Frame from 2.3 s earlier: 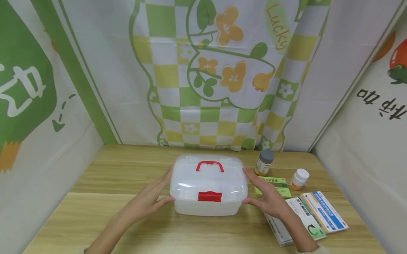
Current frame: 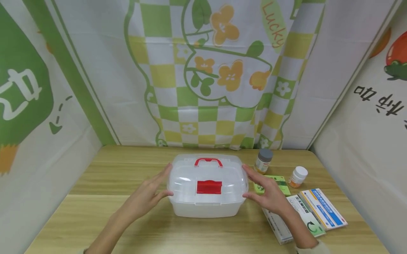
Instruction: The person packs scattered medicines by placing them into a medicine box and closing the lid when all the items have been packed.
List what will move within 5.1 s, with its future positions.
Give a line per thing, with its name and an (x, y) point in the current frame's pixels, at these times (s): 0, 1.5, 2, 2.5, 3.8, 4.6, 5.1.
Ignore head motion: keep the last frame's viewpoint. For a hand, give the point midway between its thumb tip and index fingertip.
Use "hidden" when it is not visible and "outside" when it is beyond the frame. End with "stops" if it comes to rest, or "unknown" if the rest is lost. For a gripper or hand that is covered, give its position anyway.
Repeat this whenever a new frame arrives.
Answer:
left hand: (167, 177) (164, 166) (164, 161) (165, 156) (165, 143) (167, 138) (169, 140)
right hand: (236, 179) (241, 167) (241, 162) (241, 158) (240, 145) (237, 143) (236, 140)

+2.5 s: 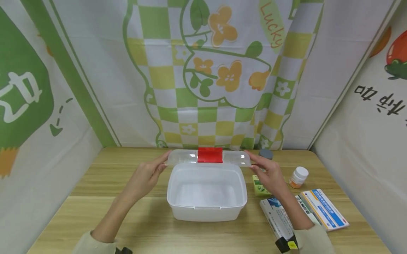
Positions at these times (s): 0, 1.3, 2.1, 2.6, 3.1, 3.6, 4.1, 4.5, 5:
left hand: (164, 157) (165, 144) (166, 139) (168, 142) stops
right hand: (241, 159) (240, 146) (237, 143) stops

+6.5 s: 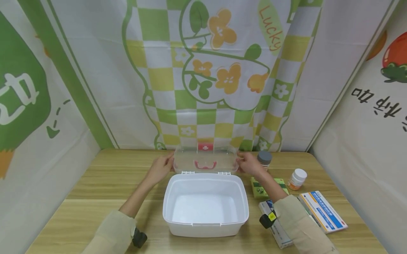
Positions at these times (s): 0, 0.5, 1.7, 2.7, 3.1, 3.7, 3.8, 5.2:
left hand: (171, 154) (170, 158) (168, 163) (166, 179) (169, 185) (166, 198) stops
right hand: (231, 155) (229, 161) (235, 163) (264, 191) (272, 203) (273, 212) (273, 213) (264, 213)

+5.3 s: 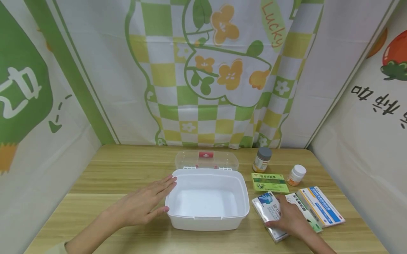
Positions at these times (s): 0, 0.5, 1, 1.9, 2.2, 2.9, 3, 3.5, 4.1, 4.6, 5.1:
white medicine carton with blue head picture: (271, 215) (273, 217) (275, 218) (278, 215) (279, 212) (276, 207) (276, 206) (269, 200) (257, 197) (246, 191) (236, 188)
right hand: (264, 207) (265, 204) (268, 206) (270, 202) (272, 199) (269, 194) (267, 193) (259, 187) (248, 182) (237, 177) (227, 176)

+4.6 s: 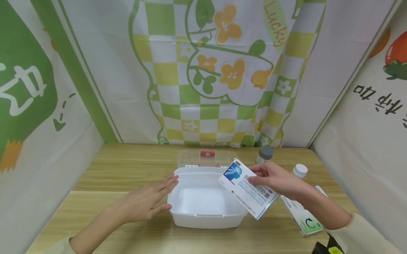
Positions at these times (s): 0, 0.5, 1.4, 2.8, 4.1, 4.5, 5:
white medicine carton with blue head picture: (248, 189) (237, 186) (224, 186) (220, 201) (219, 205) stops
right hand: (239, 175) (229, 174) (215, 178) (212, 191) (211, 198) (213, 195) (223, 189)

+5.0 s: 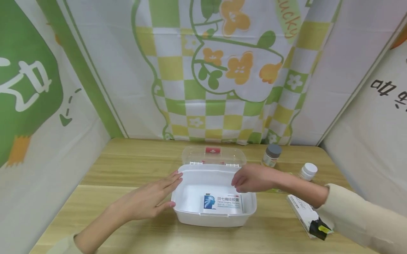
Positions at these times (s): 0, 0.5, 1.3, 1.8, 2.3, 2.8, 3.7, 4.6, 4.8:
right hand: (228, 188) (239, 188) (269, 185) (285, 194) (297, 201) (301, 206) (297, 204) (298, 203) (299, 202)

